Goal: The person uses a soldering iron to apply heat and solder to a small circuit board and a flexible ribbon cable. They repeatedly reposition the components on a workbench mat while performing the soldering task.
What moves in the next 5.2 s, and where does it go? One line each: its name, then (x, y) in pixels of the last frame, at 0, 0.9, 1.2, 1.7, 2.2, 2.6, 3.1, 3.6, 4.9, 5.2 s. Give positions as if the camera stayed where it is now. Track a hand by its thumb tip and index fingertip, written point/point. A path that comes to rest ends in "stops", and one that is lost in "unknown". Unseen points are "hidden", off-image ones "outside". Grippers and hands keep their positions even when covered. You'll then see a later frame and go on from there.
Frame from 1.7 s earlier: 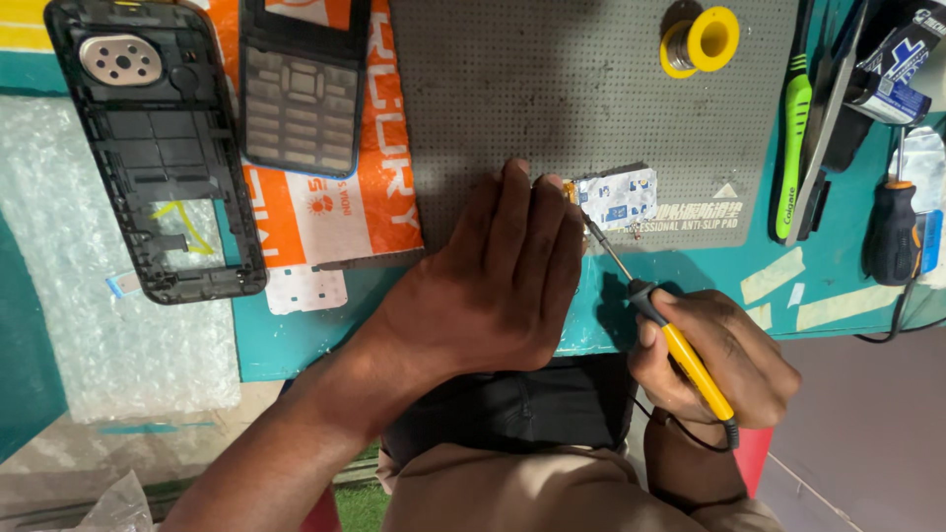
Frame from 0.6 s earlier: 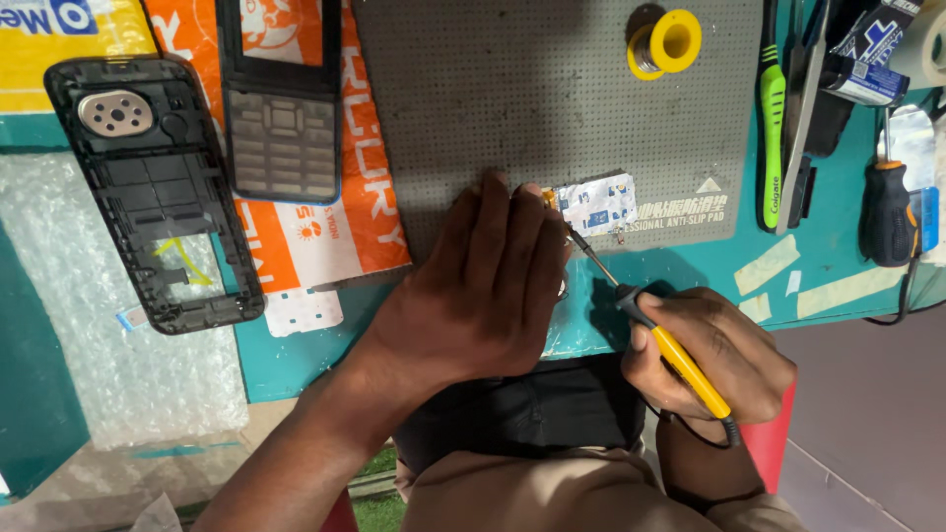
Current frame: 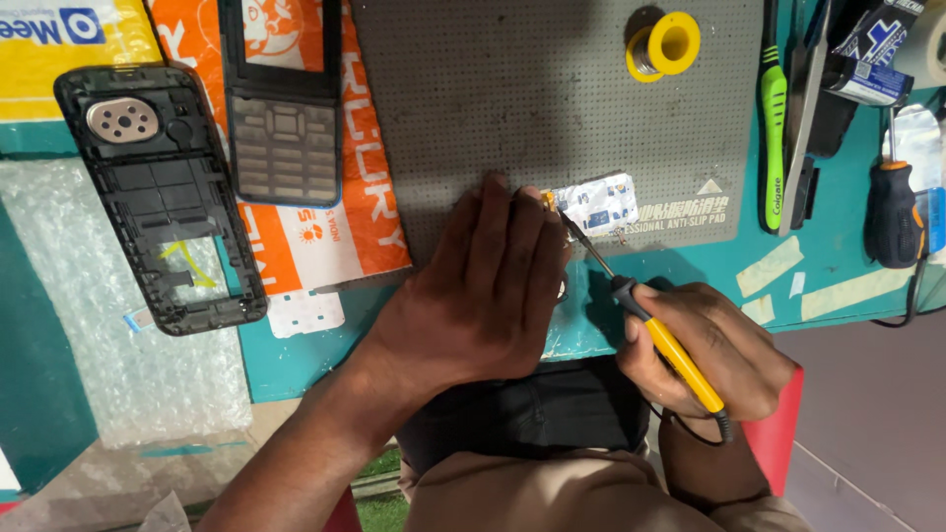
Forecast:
yellow-handled soldering iron: (653, 328) (651, 319) (654, 324) (661, 330) (719, 336) (671, 335) (644, 345) (639, 344) (634, 334) (632, 330)
small phone circuit board: (587, 205) (587, 205) (587, 205) (587, 205) (582, 213) (587, 203) (570, 215) stops
white display panel with orange ribbon cable: (548, 199) (550, 198) (550, 198) (550, 198) (546, 216) (543, 207) (524, 204) stops
left hand: (556, 253)/(535, 207) (559, 258)/(539, 207) (557, 247)/(536, 203) (560, 246)/(538, 205) (540, 259)/(528, 225) (524, 265)/(517, 220) (519, 251)/(500, 210) stops
right hand: (639, 300)/(653, 283) (639, 292)/(648, 275) (642, 297)/(656, 279) (646, 305)/(664, 292) (704, 336)/(726, 302) (661, 318)/(681, 299) (634, 327)/(647, 308) (628, 325)/(644, 311) (622, 317)/(642, 302) (620, 315)/(642, 301)

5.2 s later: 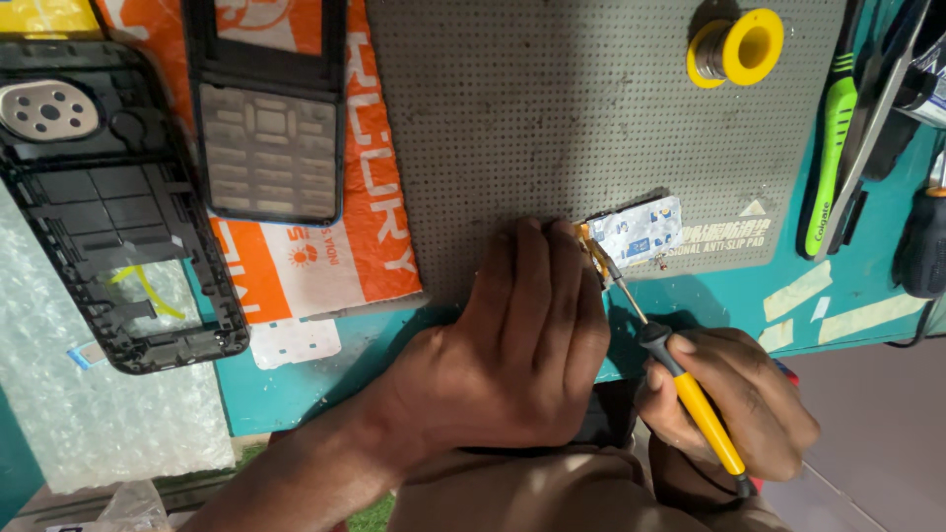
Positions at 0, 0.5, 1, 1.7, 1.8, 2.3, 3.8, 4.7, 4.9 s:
yellow-handled soldering iron: (676, 369) (675, 370) (672, 365) (783, 438) (774, 441) (832, 460) (779, 423) (777, 421) (771, 430)
white display panel with orange ribbon cable: (590, 247) (591, 248) (591, 247) (593, 361) (522, 409) outside outside outside outside
left hand: (582, 294)/(561, 253) (582, 296)/(562, 259) (583, 293)/(563, 256) (582, 395)/(585, 376) (559, 400)/(560, 381) outside outside/(551, 521) outside/(536, 485) (527, 516)/(525, 463)
right hand: (662, 350)/(690, 337) (662, 348)/(687, 334) (657, 339)/(687, 324) (768, 460)/(802, 411) (760, 448)/(787, 403) (801, 452)/(850, 443) (762, 417)/(790, 408) (758, 413)/(788, 404) (756, 417)/(783, 410)

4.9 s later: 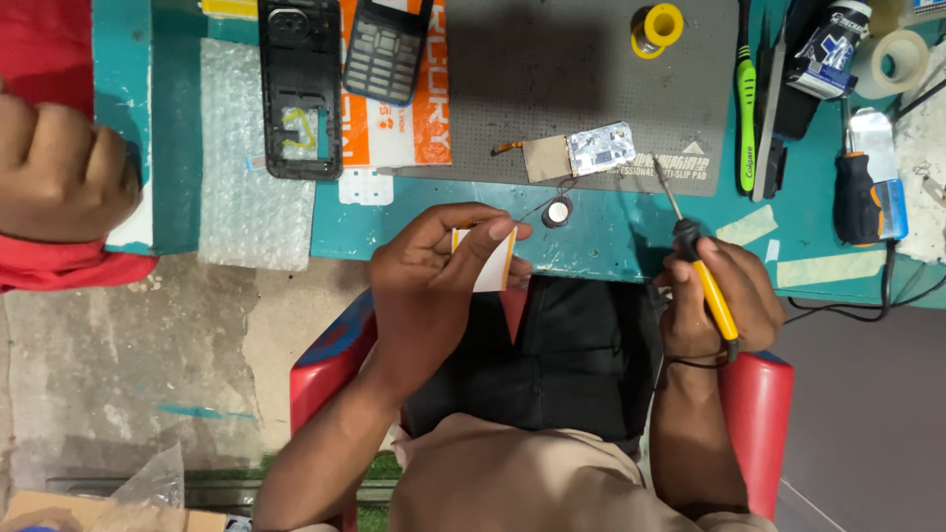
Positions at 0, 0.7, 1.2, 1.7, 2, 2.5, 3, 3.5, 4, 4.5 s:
yellow-handled soldering iron: (696, 263) (640, 271) (646, 278) stops
left hand: (501, 229)/(504, 215) (521, 219)/(524, 173) (544, 237)/(512, 163) (525, 207)/(512, 157) (525, 208)/(512, 157) (526, 211)/(514, 160) stops
right hand: (685, 256)/(700, 243) (632, 260)/(648, 251) (638, 271)/(661, 262) stops

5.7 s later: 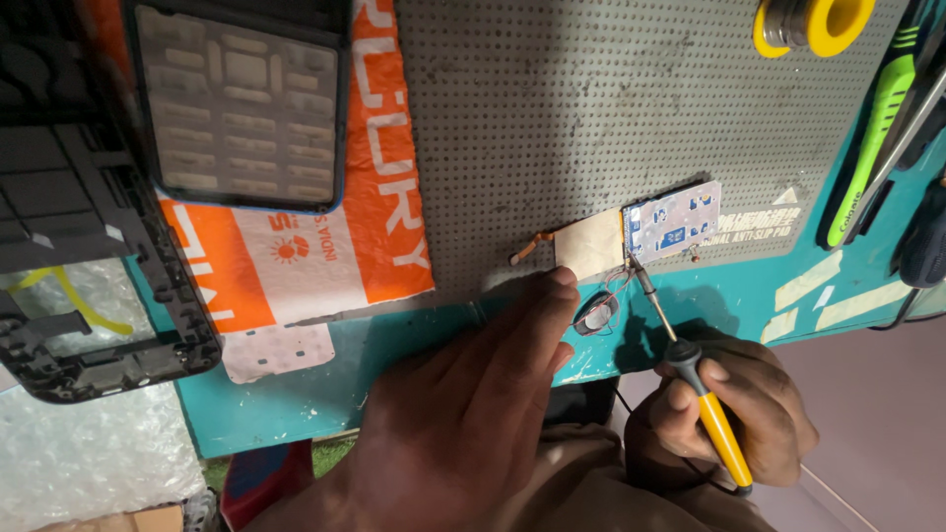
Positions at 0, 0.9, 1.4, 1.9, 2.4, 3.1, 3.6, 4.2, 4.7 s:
left hand: (560, 359)/(548, 287) (553, 353)/(548, 287) (551, 360)/(549, 288) (552, 353)/(550, 281) (552, 358)/(546, 285) (552, 360)/(547, 287) (552, 358)/(547, 285) (556, 360)/(545, 285) (587, 395)/(545, 287)

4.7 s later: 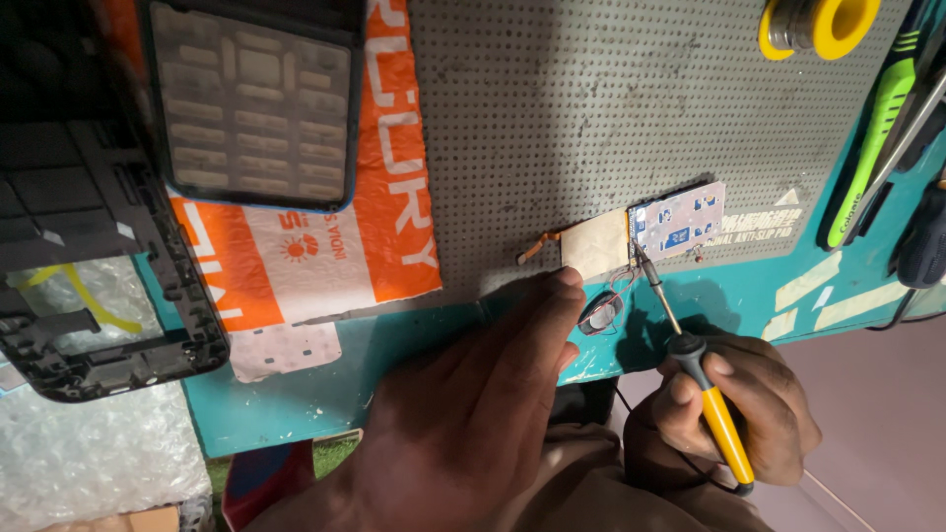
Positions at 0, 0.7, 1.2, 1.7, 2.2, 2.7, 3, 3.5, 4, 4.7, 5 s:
left hand: (594, 393)/(553, 285) (575, 377)/(555, 287) (599, 410)/(549, 297) (598, 411)/(552, 296) (583, 376)/(556, 287) (610, 419)/(555, 300) (611, 408)/(562, 293) (601, 401)/(558, 296) (603, 417)/(557, 299) (606, 426)/(561, 294) (610, 413)/(561, 291)

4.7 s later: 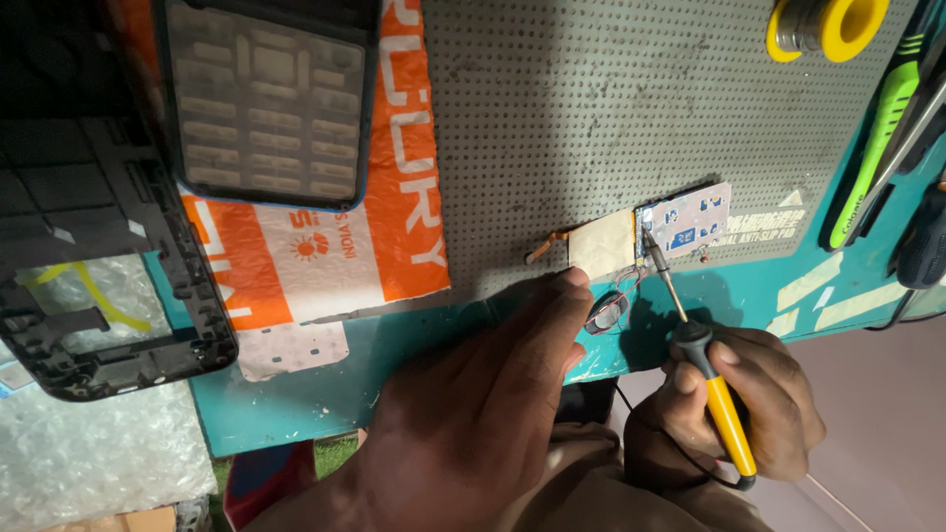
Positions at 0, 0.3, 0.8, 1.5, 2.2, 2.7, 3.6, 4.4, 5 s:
left hand: (613, 425)/(571, 292) (618, 412)/(572, 289) (611, 431)/(570, 298) (610, 395)/(572, 293) (577, 370)/(567, 297) (568, 349)/(571, 287) (576, 382)/(567, 293) (598, 403)/(566, 300) (606, 425)/(565, 306)

